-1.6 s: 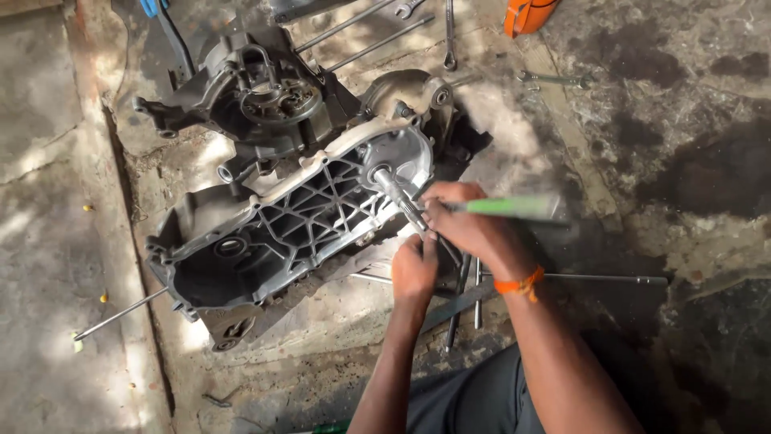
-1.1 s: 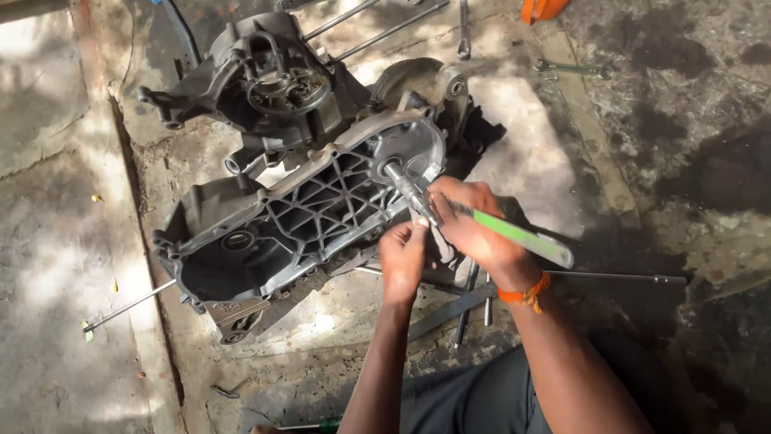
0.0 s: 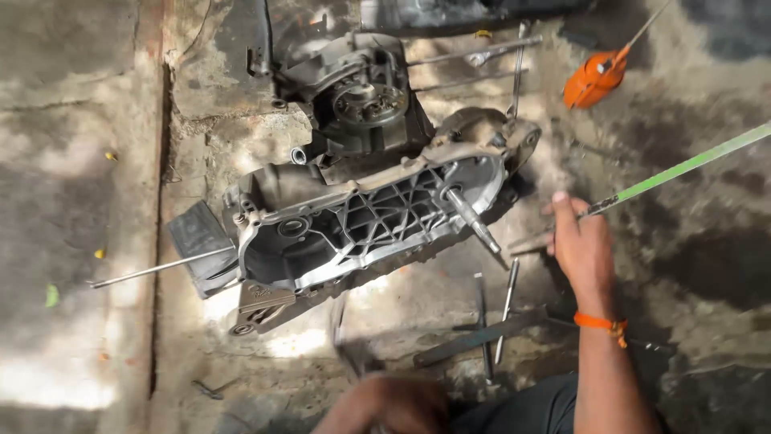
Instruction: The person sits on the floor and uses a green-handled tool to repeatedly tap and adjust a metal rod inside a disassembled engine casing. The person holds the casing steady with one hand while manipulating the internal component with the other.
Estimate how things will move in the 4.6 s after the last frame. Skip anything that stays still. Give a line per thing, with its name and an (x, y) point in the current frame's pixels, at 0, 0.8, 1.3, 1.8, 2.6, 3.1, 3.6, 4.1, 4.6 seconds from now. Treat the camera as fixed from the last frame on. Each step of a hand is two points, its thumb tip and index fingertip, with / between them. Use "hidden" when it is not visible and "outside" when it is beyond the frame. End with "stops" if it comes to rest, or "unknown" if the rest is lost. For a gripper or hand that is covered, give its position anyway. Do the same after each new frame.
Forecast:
long ribbed metal engine casing with shaft: (367, 223) (367, 223) (367, 223) (367, 223) (335, 222) (338, 220) (335, 222) (332, 221) (340, 218)
green hacksaw blade: (651, 183) (593, 258) (601, 263) (640, 216) (570, 276) (516, 329) (537, 318) (561, 305) (563, 315)
dirty grey rag: (361, 359) (402, 350) (396, 350) (398, 352) (330, 383) stops
left hand: (441, 431)/(424, 424) (392, 334)/(382, 336) (395, 345)/(389, 332) (395, 345)/(383, 338) (215, 220)/(200, 219) (232, 221)/(225, 216) (230, 224)/(222, 215) (227, 226)/(219, 215) (233, 222)/(227, 215)
right hand: (557, 196)/(546, 216) (485, 230)/(488, 213) (485, 231)/(489, 221) (509, 218)/(508, 207) (485, 255)/(474, 239) (476, 262)/(456, 256) (473, 255)/(463, 240) (473, 247)/(462, 220) (462, 247)/(450, 227)

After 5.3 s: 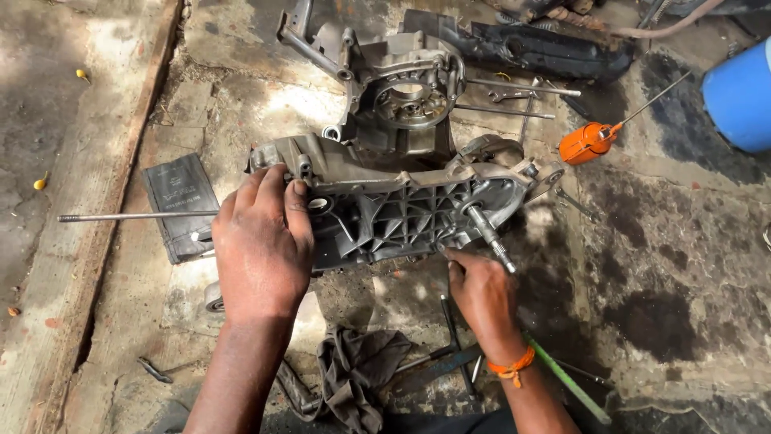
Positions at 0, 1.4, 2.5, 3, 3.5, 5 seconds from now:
green hacksaw blade: (537, 350) hidden (547, 383) stops
dirty grey rag: (358, 371) (390, 365) (415, 312) (402, 317) stops
left hand: (293, 183)/(280, 169) (376, 305)/(369, 301) (336, 206)/(308, 176) (303, 213)/(271, 169) (299, 209)/(276, 168) (294, 217)/(271, 173)
right hand: (452, 266)/(447, 248) (440, 268)/(440, 251) (433, 263)/(432, 249) (445, 263)/(439, 245) (468, 273)/(452, 272) (436, 262)/(441, 244)

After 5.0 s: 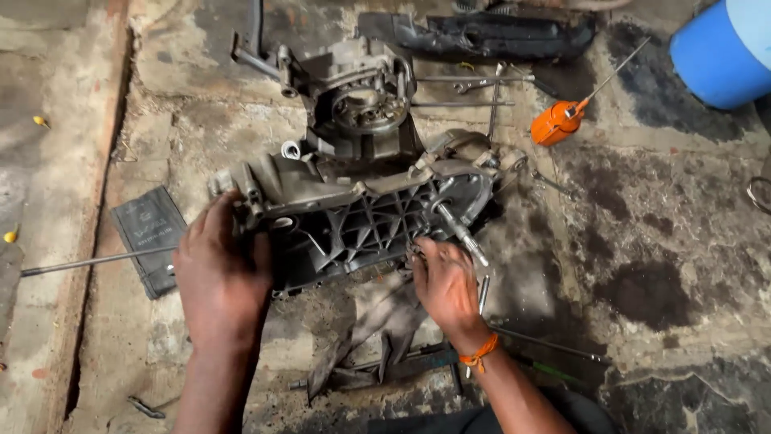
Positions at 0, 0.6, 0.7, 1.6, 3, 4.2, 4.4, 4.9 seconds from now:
right hand: (418, 262)/(421, 243) (434, 265)/(454, 258) (420, 268)/(431, 250) (418, 274)/(421, 261) (426, 270)/(417, 258) (430, 266)/(419, 246) (410, 265)/(405, 247) (405, 265)/(410, 241)

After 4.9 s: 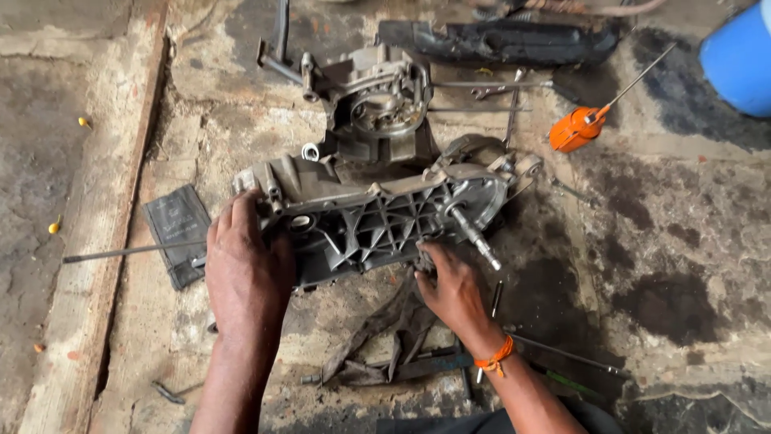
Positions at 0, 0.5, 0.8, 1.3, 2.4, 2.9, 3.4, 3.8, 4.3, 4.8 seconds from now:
dirty grey rag: (390, 323) (383, 326) (382, 323) (388, 324) (384, 319) (382, 317) (375, 307) (385, 310) (382, 319) (393, 306)
left hand: (276, 239)/(253, 193) (275, 240)/(252, 196) (276, 240)/(254, 195) (276, 241)/(253, 196) (281, 240)/(253, 196) (282, 235)/(252, 194) (293, 231)/(253, 191) (292, 231)/(257, 193) stops
right hand: (421, 269)/(426, 245) (417, 289)/(412, 257) (426, 292)/(421, 281) (421, 271)/(427, 257) (413, 290)/(425, 244) (404, 287)/(415, 255) (398, 287)/(414, 242) (418, 276)/(416, 242) (420, 276)/(414, 246) (456, 262)/(465, 260)

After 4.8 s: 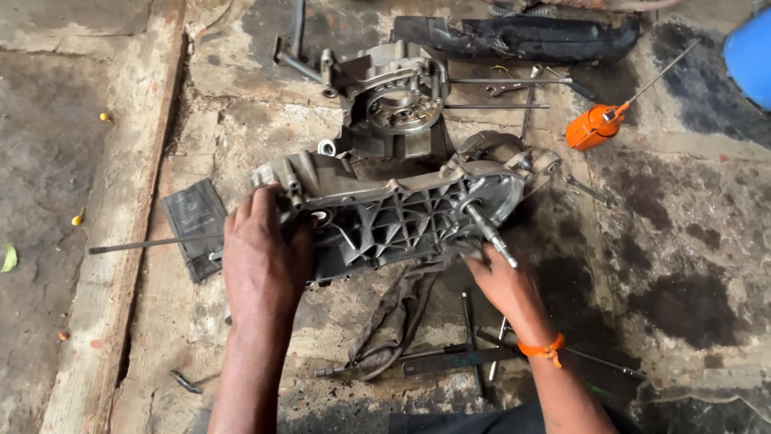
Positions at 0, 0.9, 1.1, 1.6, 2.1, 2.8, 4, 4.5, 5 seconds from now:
green hacksaw blade: (583, 382) (583, 382) (583, 382) hidden hidden hidden (496, 385) (610, 311) (511, 346)
dirty grey rag: (404, 301) (395, 314) (395, 316) (404, 313) (437, 303) (386, 307) (329, 330) stops
left hand: (306, 231)/(276, 193) (309, 229)/(277, 188) (309, 230)/(275, 186) (317, 229)/(268, 182) (455, 311)/(434, 316) (343, 298)/(342, 307) (370, 326)/(362, 301) (351, 320)/(335, 308) (275, 266)/(249, 235)
right hand: (467, 259)/(476, 258) (434, 260)/(432, 238) (442, 265)/(433, 240) (462, 295)/(475, 297) (455, 345)/(453, 332) (510, 332)/(505, 329) (472, 310)/(459, 279) (494, 272)/(479, 269) (465, 265)/(458, 252)

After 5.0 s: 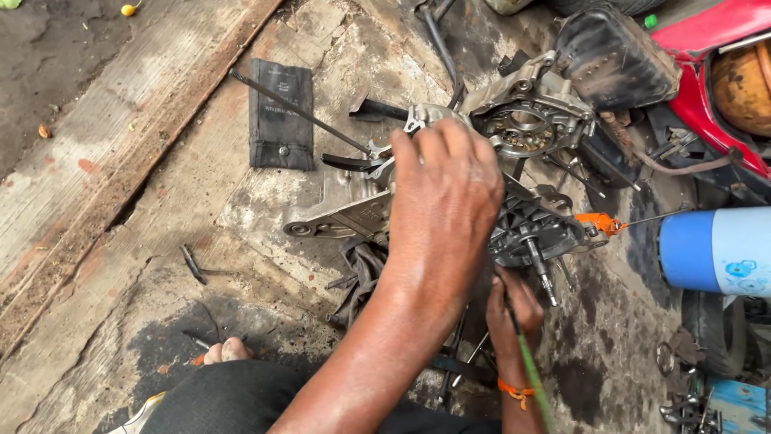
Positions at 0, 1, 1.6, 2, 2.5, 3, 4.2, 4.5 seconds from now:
long ribbed metal engine casing with shaft: (464, 193) (464, 190) (464, 183) (464, 186) (466, 186) (462, 184) (457, 181) (456, 179)
green hacksaw blade: (528, 359) (517, 358) (509, 361) (475, 368) (497, 356) (517, 344) hidden hidden
left hand: (446, 191)/(445, 146) (454, 209)/(448, 151) (457, 216)/(445, 152) (454, 203)/(446, 149) (456, 208)/(448, 146) (456, 203)/(453, 139) (452, 208)/(452, 128) (443, 206)/(451, 132)
right hand: (501, 278)/(499, 265) (497, 272)/(495, 263) (501, 267)/(498, 258) (494, 278)/(485, 265) (504, 269)/(500, 256) (499, 265)/(496, 253) (479, 286)/(481, 274) (428, 312)/(433, 308)

